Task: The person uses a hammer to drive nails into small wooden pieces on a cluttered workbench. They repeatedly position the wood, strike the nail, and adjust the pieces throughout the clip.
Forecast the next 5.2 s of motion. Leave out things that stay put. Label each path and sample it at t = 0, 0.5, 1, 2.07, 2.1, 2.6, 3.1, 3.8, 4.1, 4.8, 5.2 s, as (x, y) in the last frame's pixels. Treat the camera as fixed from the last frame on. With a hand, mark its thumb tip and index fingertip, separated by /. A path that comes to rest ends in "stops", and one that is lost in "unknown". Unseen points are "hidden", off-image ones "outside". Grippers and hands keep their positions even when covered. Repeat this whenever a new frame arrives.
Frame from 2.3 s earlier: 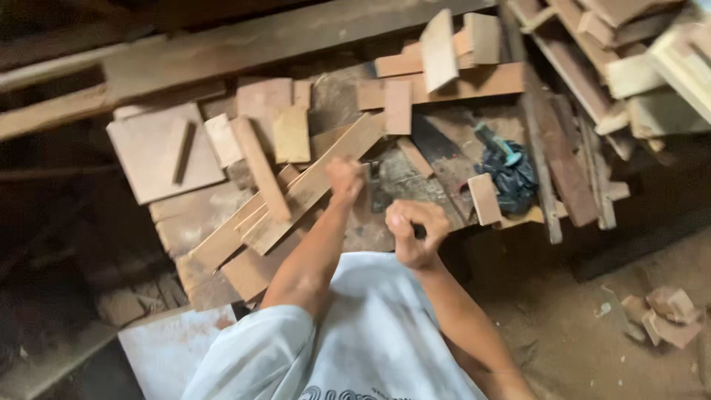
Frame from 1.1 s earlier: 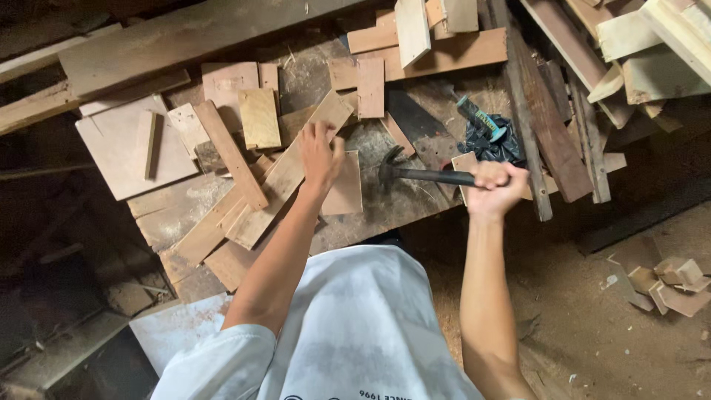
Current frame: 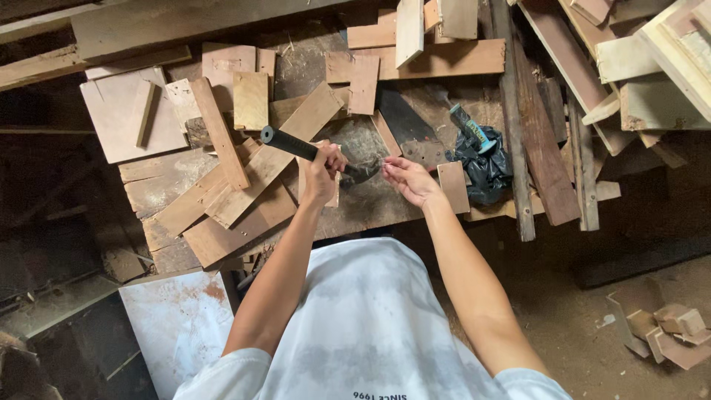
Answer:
black-handled claw hammer: (320, 157) (324, 152) (325, 152) (403, 160) (400, 160) (366, 162) (365, 174) (371, 200) (351, 194) (325, 192) (325, 195)
wide tan plywood piece: (314, 180) (314, 180) (314, 180) (325, 177) (327, 176) (327, 173) (338, 176) (335, 185) (319, 178) (330, 187) (326, 185)
left hand: (333, 145)/(324, 161) (339, 144)/(331, 160) (341, 147)/(331, 162) (337, 171)/(313, 150) (331, 170)/(303, 150) (330, 159)/(325, 145) (341, 147)/(335, 150) (349, 144)/(336, 162) (324, 143)/(317, 137) (336, 140)/(329, 153) (335, 142)/(330, 153)
right hand: (391, 166)/(387, 161) (390, 167)/(388, 160) (409, 155)/(413, 148) (408, 125)/(411, 149) (406, 124)/(412, 150) (363, 121)/(376, 143) (357, 155)/(365, 170) (375, 196)/(379, 204) (352, 173)/(352, 197) (305, 184)/(312, 195) (309, 190)/(315, 204)

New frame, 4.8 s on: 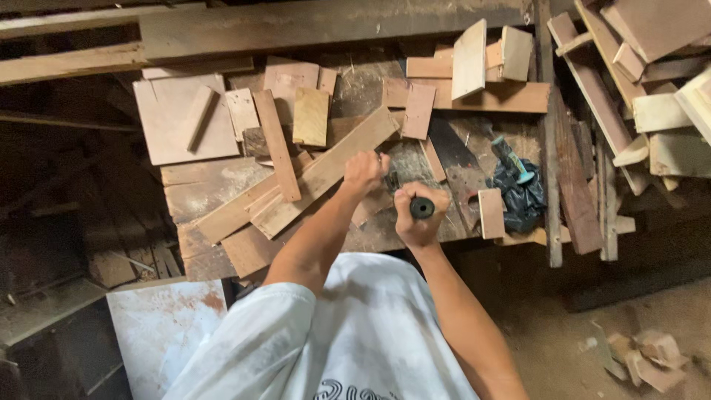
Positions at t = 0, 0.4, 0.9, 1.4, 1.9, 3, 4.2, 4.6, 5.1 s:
black-handled claw hammer: (408, 197) (407, 200) (472, 203) (481, 193) (434, 180) (428, 187) stops
wide tan plywood piece: (371, 197) (369, 194) (369, 187) (375, 190) (388, 176) (458, 153) (461, 141) stops
small reddish plywood piece: (418, 111) (418, 111) (418, 111) (418, 111) (418, 111) (418, 111) (379, 153) (363, 184) (361, 180)
pale nailed wooden block: hidden hidden hidden hidden hidden (360, 174) (352, 191) stops
left hand: (383, 152)/(371, 164) (383, 154)/(373, 164) (378, 145)/(365, 154) (386, 151)/(367, 152) (391, 199)/(374, 150) (397, 172)/(386, 150) (313, 172)/(309, 164) (348, 187)/(343, 166) (347, 187)/(338, 177)
right hand: (402, 187)/(404, 198) (404, 193)/(406, 207) (499, 222)/(494, 232) (503, 173)/(505, 190) (489, 180)/(484, 185) (466, 175)/(460, 172) (403, 151)/(397, 147) (389, 166)/(380, 163) (416, 195)/(422, 177)

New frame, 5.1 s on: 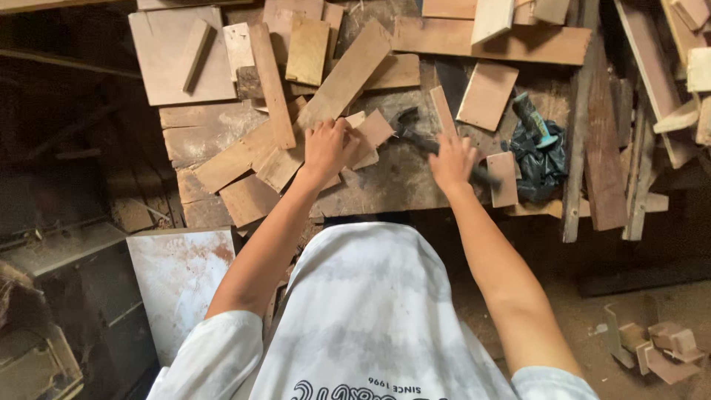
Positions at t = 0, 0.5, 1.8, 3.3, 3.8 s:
black-handled claw hammer: (440, 152) (418, 187) (427, 172) stops
small reddish plywood piece: (368, 136) (362, 147) stops
left hand: (355, 144)/(346, 133) (358, 138)/(344, 126) (365, 121)/(362, 119) stops
right hand: (431, 158)/(439, 138) (405, 182)/(405, 175) (415, 176)/(420, 170) (415, 172)/(421, 170) (408, 175)/(415, 168)

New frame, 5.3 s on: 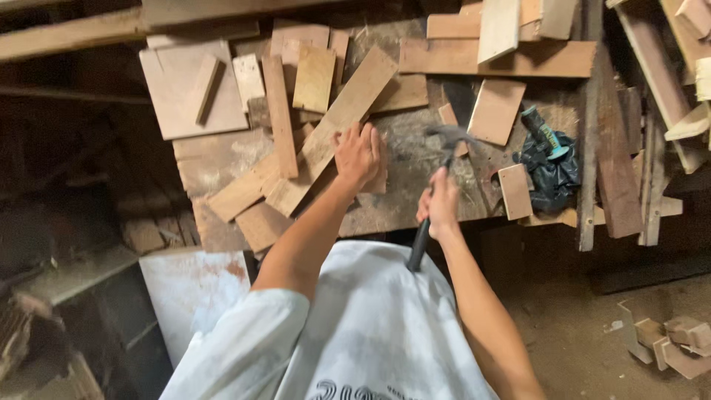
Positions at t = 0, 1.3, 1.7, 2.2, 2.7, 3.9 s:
black-handled claw hammer: (438, 191) (449, 194) (457, 203) (451, 190) (442, 192) (442, 189)
small reddish plywood piece: (375, 167) (386, 160) (400, 161) stops
left hand: (378, 131)/(375, 132) (390, 129)/(385, 127) (416, 132)/(410, 130) (414, 133)/(411, 128) (405, 130)/(402, 129) (405, 131)/(401, 130)
right hand: (443, 170)/(431, 183) (453, 174)/(443, 188) (460, 180)/(453, 194) (454, 171)/(446, 185) (436, 176)/(431, 186) (445, 169)/(437, 183)

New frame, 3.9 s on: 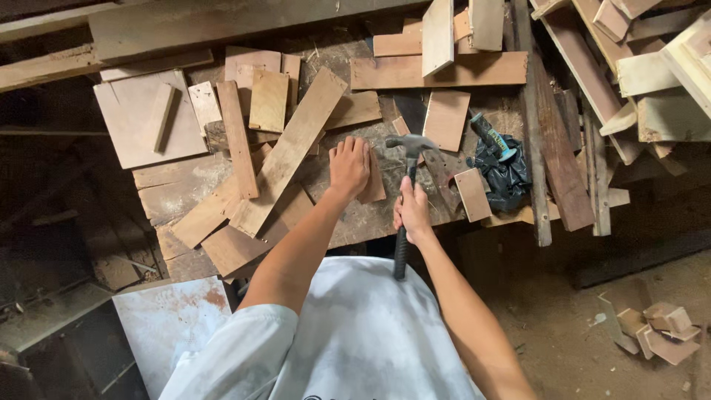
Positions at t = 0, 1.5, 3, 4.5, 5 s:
black-handled claw hammer: (408, 198) (400, 188) (400, 188) (400, 188) (403, 182)
long light wooden plank: (289, 151) (289, 151) (296, 150) (314, 192) (309, 198)
small reddish plywood piece: (370, 176) (369, 173) (380, 161) (338, 180) (321, 186)
left hand: (367, 147)/(364, 147) (365, 145)/(361, 142) (315, 166)/(284, 135) (326, 215)/(298, 186) (323, 184)/(319, 164)
right hand: (408, 179)/(403, 193) (389, 164)/(393, 157) (390, 158)/(392, 160) (345, 176)/(347, 181) (407, 192)/(422, 174)

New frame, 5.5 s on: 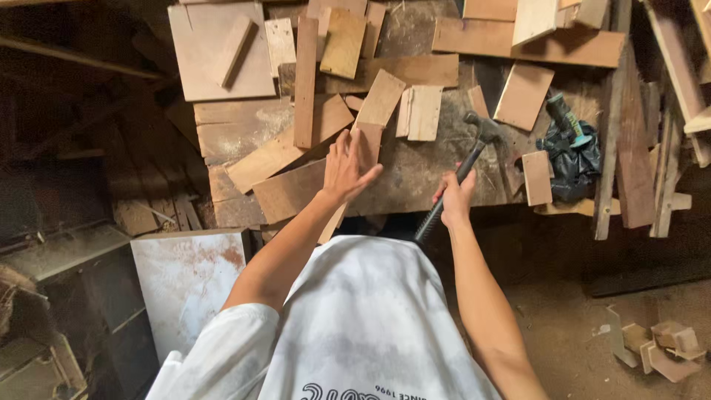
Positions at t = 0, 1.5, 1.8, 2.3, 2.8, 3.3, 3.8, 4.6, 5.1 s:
black-handled claw hammer: (460, 174) (502, 59) (489, 92) (447, 162) (455, 174) (460, 190) (473, 189) (470, 182) (488, 179)
long light wooden plank: (359, 158) (374, 153) (383, 141) (422, 140) stops
small reddish plywood piece: (367, 150) (372, 154) (384, 145) (398, 139) (398, 143) (409, 147) (407, 154) stops
pale nailed wooden block: (419, 112) outside (415, 14) stops
left hand: (377, 169)/(354, 132) (366, 139)/(354, 137) (379, 132)/(371, 130) (385, 134)/(384, 118) (402, 135)/(388, 115) (406, 145)/(404, 124) (398, 153)/(418, 132) (401, 159)/(421, 137) (396, 160)/(416, 136)
right hand: (446, 177)/(456, 167) (476, 46)/(484, 54) (455, 99)/(459, 103) (420, 168)/(427, 162) (428, 177)/(434, 177) (434, 184)/(438, 184) (451, 185)/(451, 192) (461, 175)/(446, 191) (475, 174)/(459, 188)

